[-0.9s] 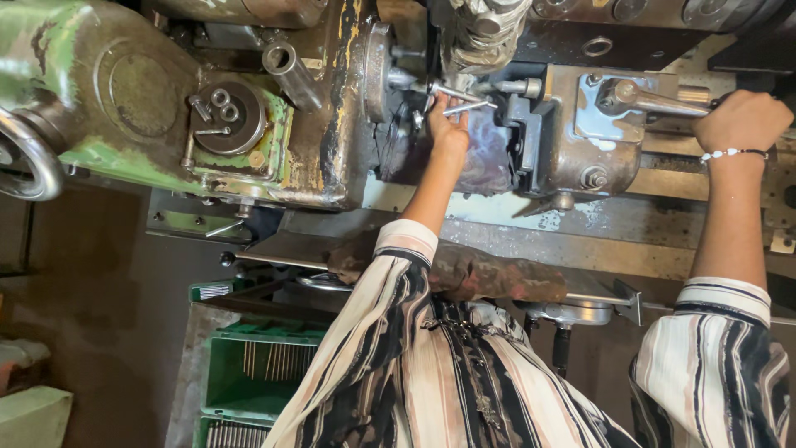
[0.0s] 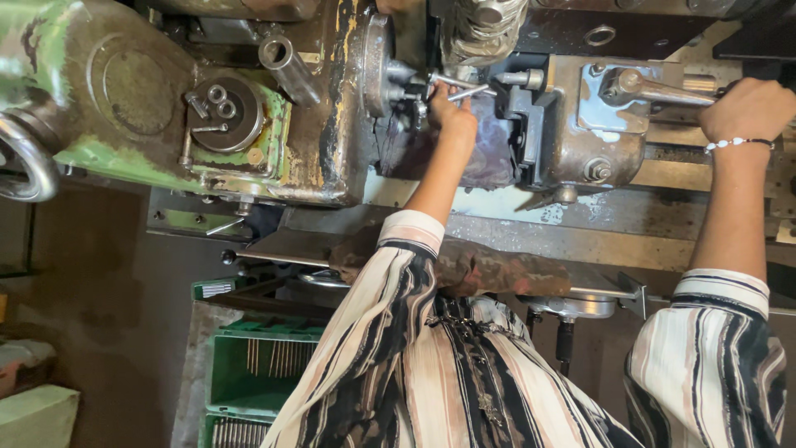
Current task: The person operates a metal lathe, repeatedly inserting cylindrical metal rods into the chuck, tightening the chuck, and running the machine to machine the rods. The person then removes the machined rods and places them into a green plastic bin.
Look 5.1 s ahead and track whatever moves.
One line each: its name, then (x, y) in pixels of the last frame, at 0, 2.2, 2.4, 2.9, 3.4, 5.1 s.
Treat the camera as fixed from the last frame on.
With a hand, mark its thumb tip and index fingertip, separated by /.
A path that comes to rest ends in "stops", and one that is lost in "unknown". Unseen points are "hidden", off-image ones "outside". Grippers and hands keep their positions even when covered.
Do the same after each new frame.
steel lever with black knob: (672, 95) (665, 116) stops
steel rod with round head: (465, 93) (459, 195) (357, 328) outside outside outside
steel rod with round head: (458, 83) (478, 139) (478, 139) hidden hidden hidden
small metal screw clamp: (420, 112) hidden hidden outside outside outside
left hand: (434, 63)/(432, 64) (460, 153)/(462, 163) (384, 339)/(356, 315) outside outside outside
right hand: (714, 102)/(739, 107) (599, 324)/(603, 321) (570, 321)/(573, 320) (366, 441)/(368, 443) outside outside

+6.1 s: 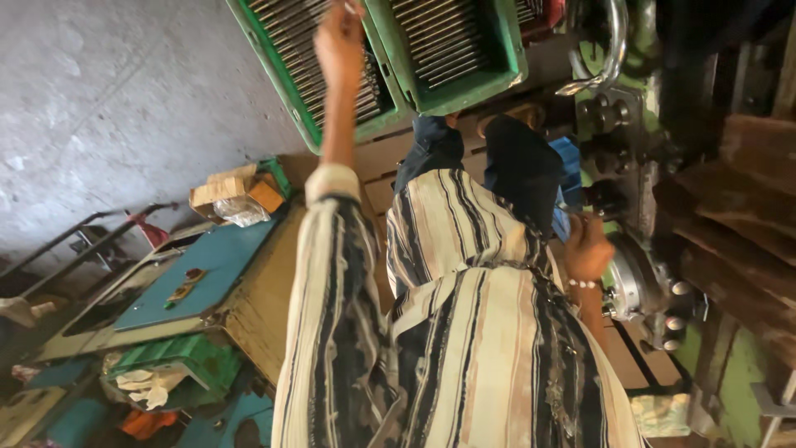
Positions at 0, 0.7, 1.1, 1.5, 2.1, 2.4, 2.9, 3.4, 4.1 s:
small metal screw clamp: (570, 214) outside outside outside outside outside outside outside outside
right hand: (577, 207)/(582, 204) outside outside outside outside outside outside outside outside

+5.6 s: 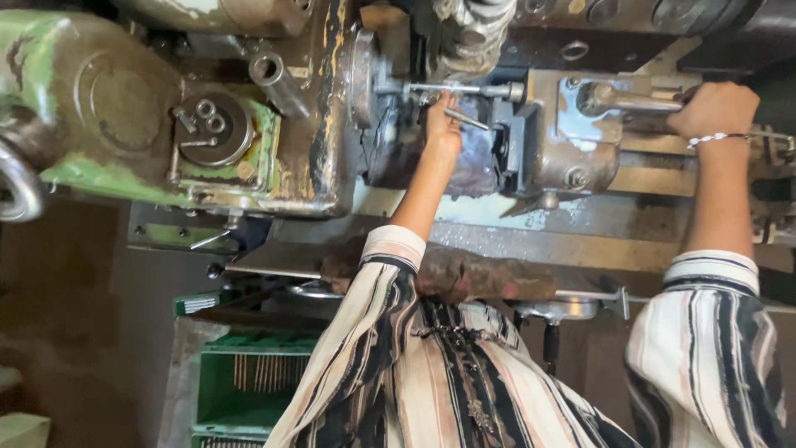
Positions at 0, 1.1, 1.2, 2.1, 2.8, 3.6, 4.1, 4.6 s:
steel lever with black knob: (647, 103) (689, 147) (689, 149) (671, 144) (661, 132) (676, 146) hidden hidden
steel rod with round head: (448, 88) (489, 159) (489, 160) (478, 154) (459, 132) (429, 164) (215, 386) outside
small metal screw clamp: hidden hidden hidden (442, 144) (424, 121) hidden hidden hidden
small metal screw clamp: (407, 92) (442, 160) (444, 160) (431, 159) (413, 142) (409, 126) (241, 354) (263, 438)
left hand: (447, 75)/(444, 74) (462, 119)/(465, 114) (462, 122)/(465, 116) (449, 116)/(449, 114) (428, 102)/(428, 100) (431, 123)/(430, 122) (236, 370)/(234, 374) outside
right hand: (670, 117)/(692, 114) (722, 156)/(735, 153) (725, 159)/(739, 159) (704, 154)/(727, 159) (691, 144)/(717, 146) (780, 344)/(791, 339) (530, 310)/(534, 308) (279, 424)/(271, 440)

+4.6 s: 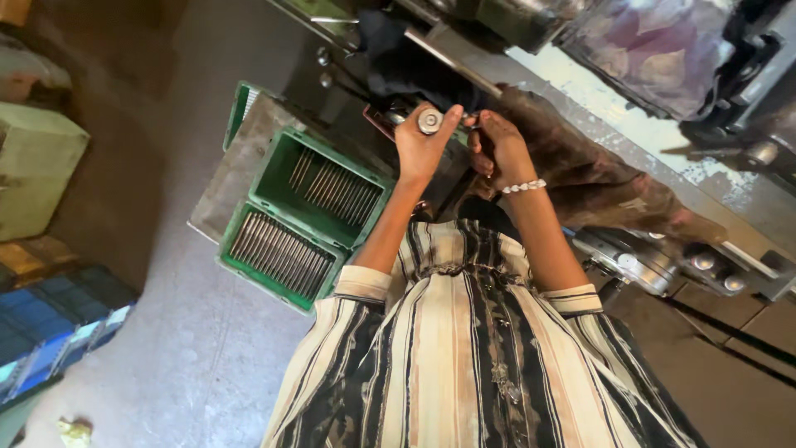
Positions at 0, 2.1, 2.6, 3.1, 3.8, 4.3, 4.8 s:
steel rod with round head: hidden hidden hidden hidden (369, 237) (365, 238) (402, 307)
small metal screw clamp: (469, 119) (403, 233) (393, 237) (383, 237) (391, 223) (393, 248) (421, 295)
right hand: (488, 116)/(473, 127) (402, 229)/(407, 228) (396, 234)/(399, 232) (383, 230)/(385, 228) (389, 226)/(397, 225) (394, 254)/(400, 246) (418, 287)/(417, 291)

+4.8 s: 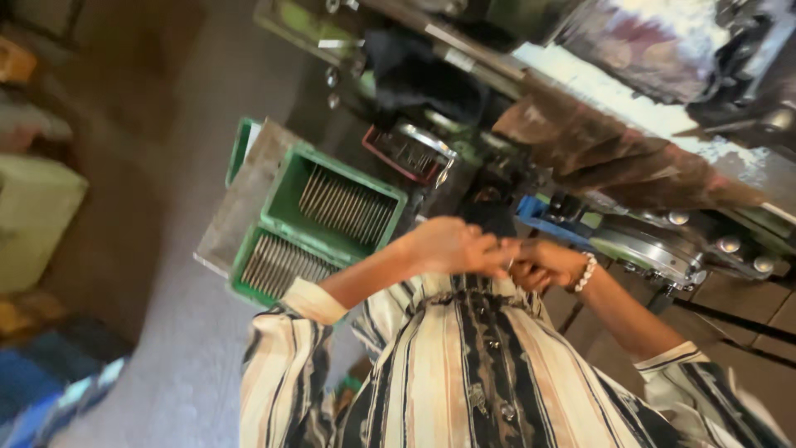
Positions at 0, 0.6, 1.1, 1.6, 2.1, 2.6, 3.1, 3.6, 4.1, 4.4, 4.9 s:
steel rod with round head: (510, 261) (503, 260) (456, 223) (502, 194) (598, 124) outside outside outside outside outside outside
small metal screw clamp: (522, 253) (511, 251) (485, 195) (538, 164) (650, 78) outside outside outside hidden hidden hidden
left hand: (499, 275)/(513, 241) (505, 271)/(508, 238) (456, 179)/(457, 216) (513, 147)/(515, 178) (648, 81)/(625, 102) outside outside outside outside outside outside
right hand: (507, 251)/(507, 256) (500, 241)/(501, 256) (503, 201)/(509, 196) (554, 177)/(566, 167) (683, 80)/(701, 91) outside outside outside outside outside outside

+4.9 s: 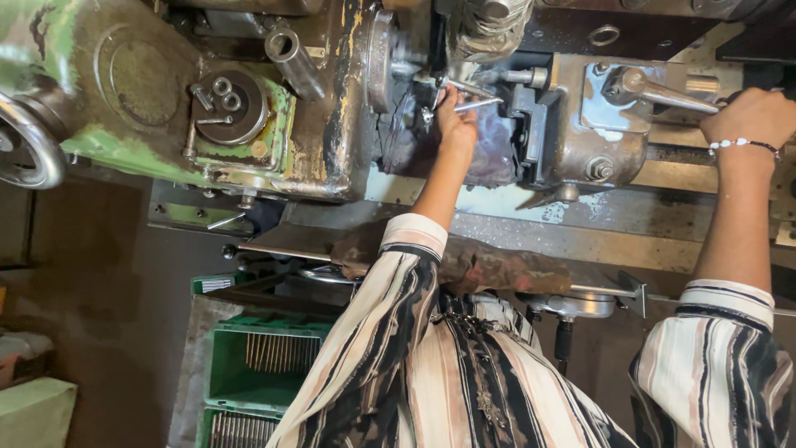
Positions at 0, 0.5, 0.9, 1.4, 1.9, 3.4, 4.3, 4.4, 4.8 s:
steel lever with black knob: (674, 98) (678, 92) (674, 88) (667, 89) (664, 115) hidden hidden hidden hidden
steel rod with round head: (474, 105) (473, 104) (466, 85) (454, 85) (452, 91) (257, 337) (272, 435) (277, 443) (281, 419)
steel rod with round head: (466, 87) (469, 88) (460, 68) (455, 69) (457, 76) hidden hidden hidden hidden
small metal screw clamp: (427, 117) (428, 115) (419, 98) (407, 104) (407, 112) hidden outside outside hidden
small metal screw clamp: hidden (440, 93) (429, 74) (419, 74) (419, 81) hidden hidden hidden hidden
left hand: (448, 62)/(442, 61) (450, 60)/(442, 62) (436, 41)/(433, 45) (421, 46)/(424, 51) (419, 53)/(424, 57) (259, 357)/(247, 355) outside outside (256, 442)/outside
right hand: (714, 113)/(740, 117) (702, 105)/(744, 111) (714, 101)/(742, 103) (699, 105)/(733, 106) (698, 134)/(715, 136) (412, 362)/(413, 352) (288, 432)/(283, 447) (288, 437)/outside (288, 416)/(289, 434)

